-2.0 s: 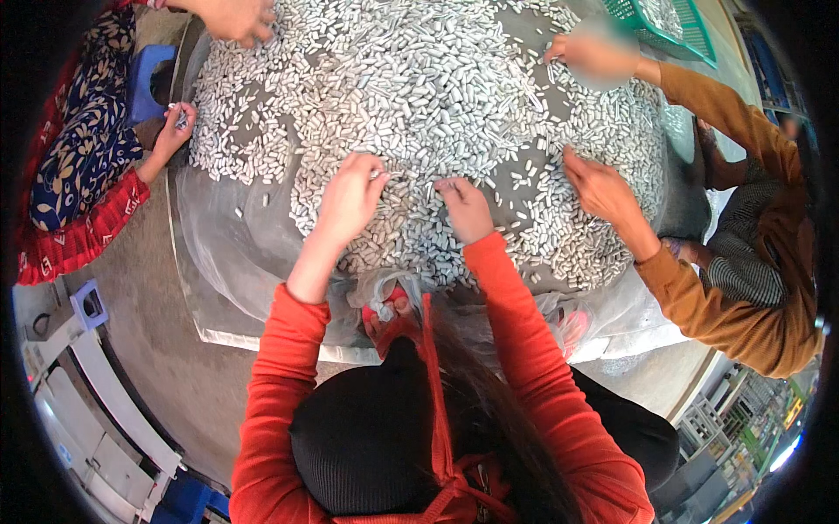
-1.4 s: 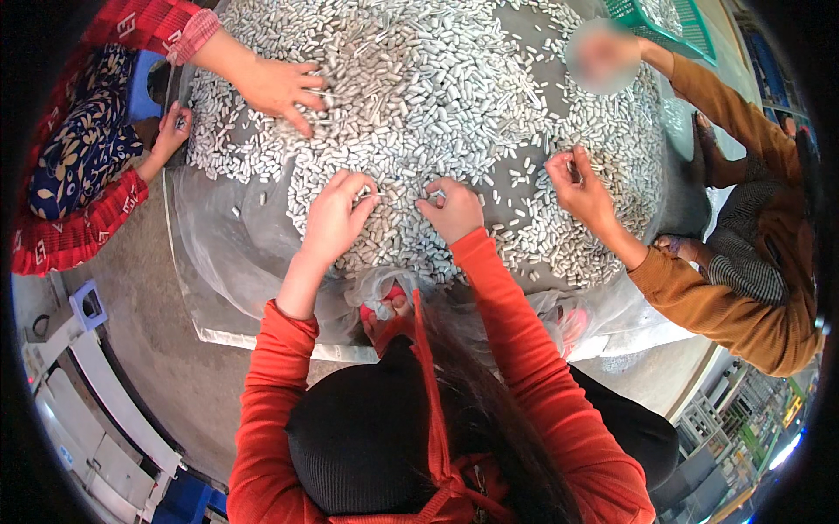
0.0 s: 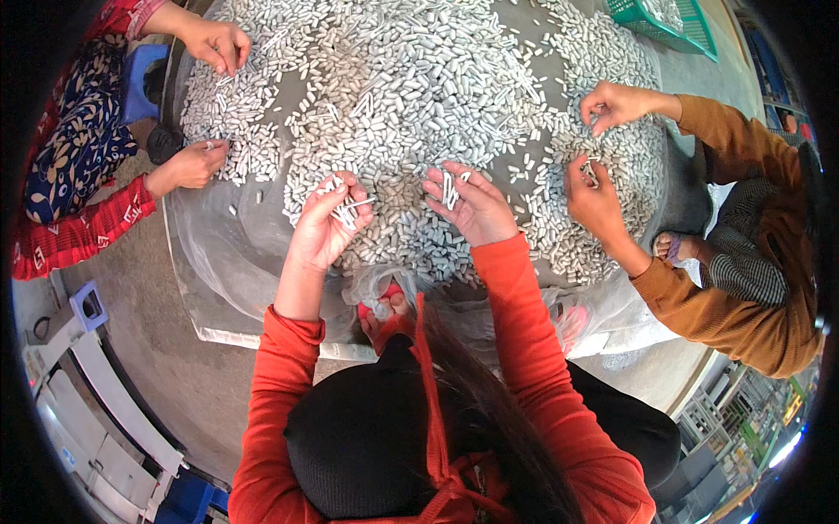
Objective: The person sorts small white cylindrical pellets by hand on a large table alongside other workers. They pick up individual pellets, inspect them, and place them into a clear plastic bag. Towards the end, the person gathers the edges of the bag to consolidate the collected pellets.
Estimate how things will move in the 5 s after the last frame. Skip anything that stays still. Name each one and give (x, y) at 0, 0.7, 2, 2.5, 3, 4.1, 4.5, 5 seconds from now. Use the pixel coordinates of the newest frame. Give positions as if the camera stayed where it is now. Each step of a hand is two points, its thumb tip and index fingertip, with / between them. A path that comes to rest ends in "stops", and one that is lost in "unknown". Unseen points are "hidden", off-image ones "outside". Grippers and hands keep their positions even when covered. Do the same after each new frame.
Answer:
bunch of long white pellets: (451, 189) (446, 188) (438, 190) hidden hidden (438, 194) (673, 25) hidden
bunch of long white pellets: (345, 207) (327, 197) (336, 105) (279, 125) (303, 131) hidden hidden hidden
left hand: (342, 187)/(350, 183) (318, 169)/(337, 176) (346, 111)/(337, 100) (272, 110)/(281, 102) (318, 137)/(317, 122) (451, 213)/(453, 181) (383, 198)/(387, 174) (354, 191)/(345, 151)
right hand: (459, 180)/(447, 163) (431, 186)/(444, 179) (441, 186)/(442, 182) (380, 119)/(369, 114) (378, 76)/(379, 62) (439, 169)/(415, 160) (711, 49)/(686, 13) (509, 164)/(533, 114)

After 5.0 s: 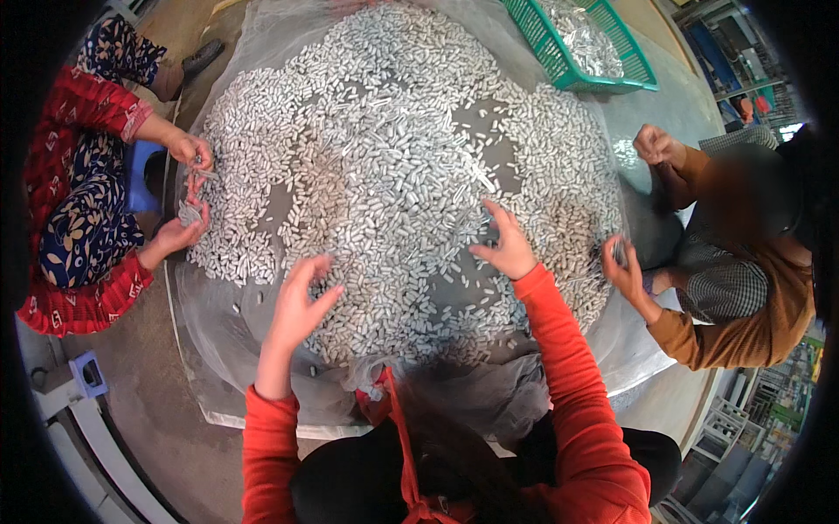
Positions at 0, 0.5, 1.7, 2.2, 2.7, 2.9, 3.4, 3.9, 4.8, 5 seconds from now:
bunch of long white pellets: hidden hidden hidden (375, 244) (361, 242) (356, 242) (355, 274) (353, 263) (365, 290) (371, 290)
bunch of long white pellets: hidden hidden hidden (278, 249) (303, 239) (270, 253) (288, 252) (289, 273) (291, 301) (277, 307)
large pile of white pellets: (396, 186) (395, 187) (339, 225) stops
left hand: (341, 294)/(330, 261) (375, 278)/(357, 207) (322, 292)/(319, 279) (273, 242)/(280, 235) (312, 243)/(312, 240) (271, 253)/(280, 244) (296, 245)/(295, 244) (304, 271)/(300, 275) (292, 296)/(292, 298) (283, 307)/(283, 299)
right hand: (473, 251)/(488, 202) (418, 268)/(449, 224) (345, 268)/(336, 258) (371, 245)/(372, 233) (345, 256)/(347, 248) (347, 244)/(348, 243) (341, 288)/(341, 272) (356, 264)/(355, 266) (364, 296)/(364, 285) (364, 293)/(365, 284)

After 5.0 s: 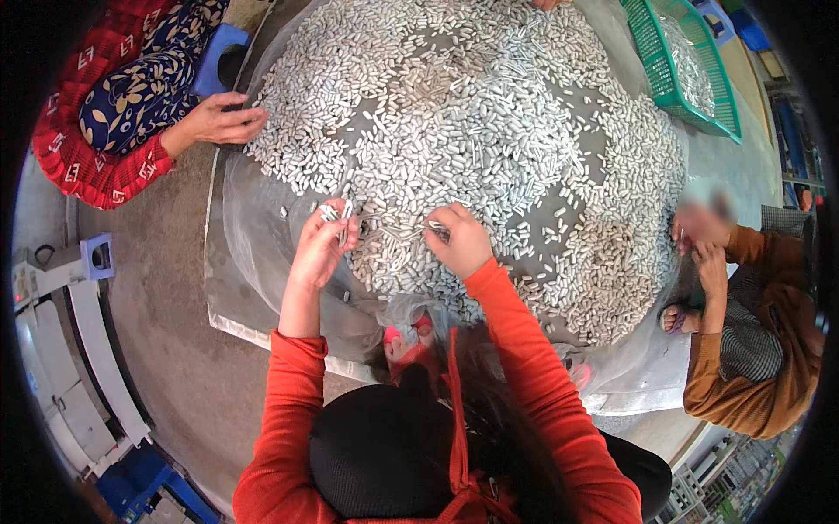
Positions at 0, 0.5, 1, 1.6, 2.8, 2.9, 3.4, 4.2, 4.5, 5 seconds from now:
bunch of long white pellets: (438, 229) (464, 234) (424, 234) (467, 222) (417, 236) (395, 240) (435, 250) (437, 257) (427, 261) (427, 255)
bunch of long white pellets: (337, 216) (354, 214) (345, 224) (381, 238) (338, 251) (355, 255) (356, 236) stops
left hand: (345, 218)/(346, 210) (367, 215)/(362, 206) (345, 224)/(350, 219) (385, 239)/(387, 225) (343, 242)/(348, 261) (366, 254)/(369, 268) (368, 236)/(366, 233) (364, 236)/(374, 233) (362, 233)/(373, 230) (365, 230)/(375, 221)
right hand: (430, 230)/(434, 222) (456, 219)/(451, 205) (420, 238)/(423, 232) (445, 227)/(451, 226) (408, 238)/(397, 236) (389, 234)/(380, 240) (416, 253)/(425, 238) (432, 249)/(432, 246) (419, 257)/(410, 255) (411, 254)/(411, 249)

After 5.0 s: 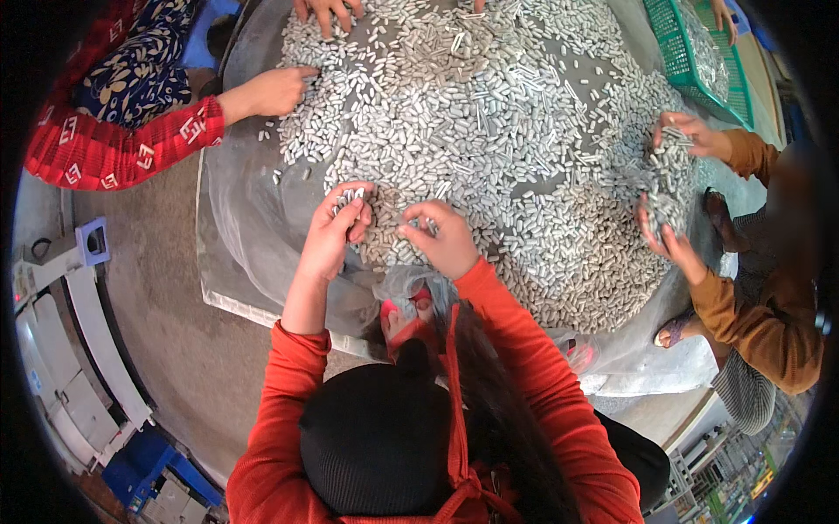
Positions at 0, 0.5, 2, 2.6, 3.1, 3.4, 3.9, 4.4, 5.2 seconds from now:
bunch of long white pellets: (426, 225) (483, 224) (489, 210) (497, 214) (508, 211) (496, 215) hidden hidden hidden
left hand: (359, 199)/(371, 190) (442, 200)/(430, 186) (423, 200)/(421, 189) (479, 232)/(487, 209) (421, 204)/(420, 196) (456, 212)/(452, 202) (433, 233)/(438, 220) (450, 247)/(457, 238) (404, 104)/(396, 84)
right hand: (408, 224)/(408, 219) (485, 205)/(480, 207) (514, 186)/(494, 182) (518, 193)/(500, 188) (533, 191)/(517, 186) (521, 195)/(504, 188) (758, 105)/(725, 72) (209, 388)/(191, 342) (494, 194)/(517, 176)

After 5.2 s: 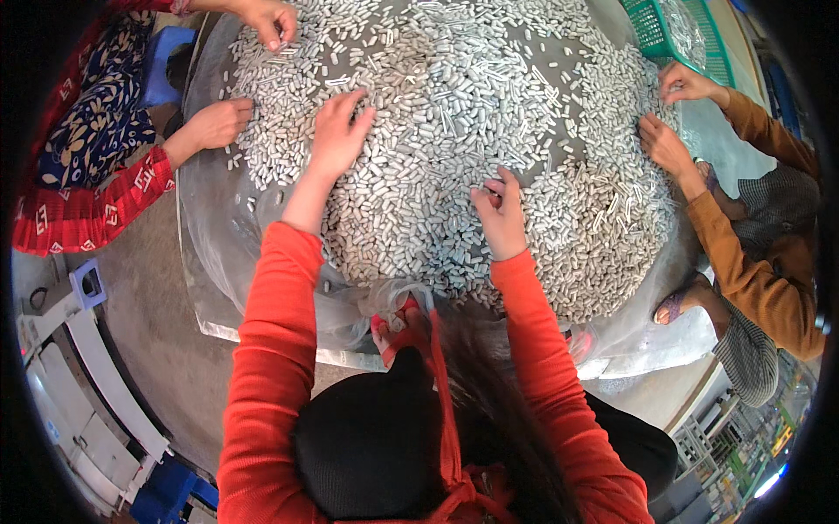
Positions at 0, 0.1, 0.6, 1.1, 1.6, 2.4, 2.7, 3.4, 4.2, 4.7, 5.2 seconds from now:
bunch of long white pellets: hidden hidden hidden hidden hidden (497, 202) (496, 205) (493, 212) (490, 220) (483, 254) (479, 220)
left hand: (371, 111)/(361, 91) (391, 109)/(376, 89) (429, 145)/(427, 139) (358, 180)/(362, 169) (417, 205)/(414, 189) (370, 187)/(364, 183) (365, 178)/(359, 178) (381, 191)/(373, 184) (446, 212)/(443, 200) (421, 210)/(435, 204) (452, 243)/(452, 241)
right hand: (473, 192)/(497, 171) (477, 183)/(497, 163) (480, 163)/(474, 148) (472, 201)/(471, 181) (451, 198)/(451, 186) (485, 205)/(485, 193) (444, 223)/(457, 210) (484, 216)/(478, 207) (472, 227)/(482, 218) (474, 254)/(479, 246) (466, 220)/(482, 222)

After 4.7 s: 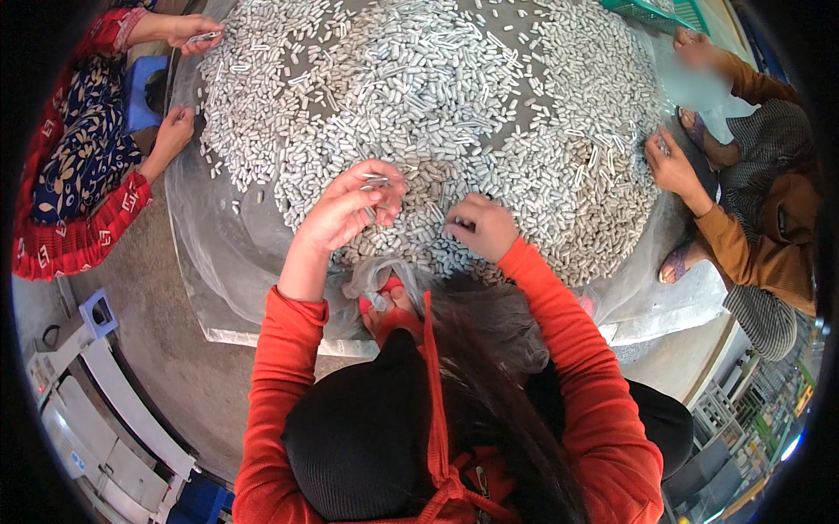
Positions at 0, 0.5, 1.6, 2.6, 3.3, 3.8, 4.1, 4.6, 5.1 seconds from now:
bunch of long white pellets: (463, 224) (454, 191) (489, 166) hidden (484, 175) (471, 173) (474, 178) stops
left hand: (381, 183)/(395, 176) (429, 217)/(428, 214) (429, 210)/(428, 207) (465, 219)/(465, 199) (272, 177)/(257, 151) (362, 190)/(360, 158) (369, 191)/(368, 159) (340, 159)/(295, 101) (410, 213)/(411, 171)
right hand: (453, 225)/(458, 217) (441, 193)/(458, 193) (486, 167)/(483, 148) (461, 158)/(449, 164) (489, 144)/(483, 154) (483, 146)/(473, 151) (481, 150)/(471, 152) (497, 145)/(479, 149) (493, 144)/(474, 149)

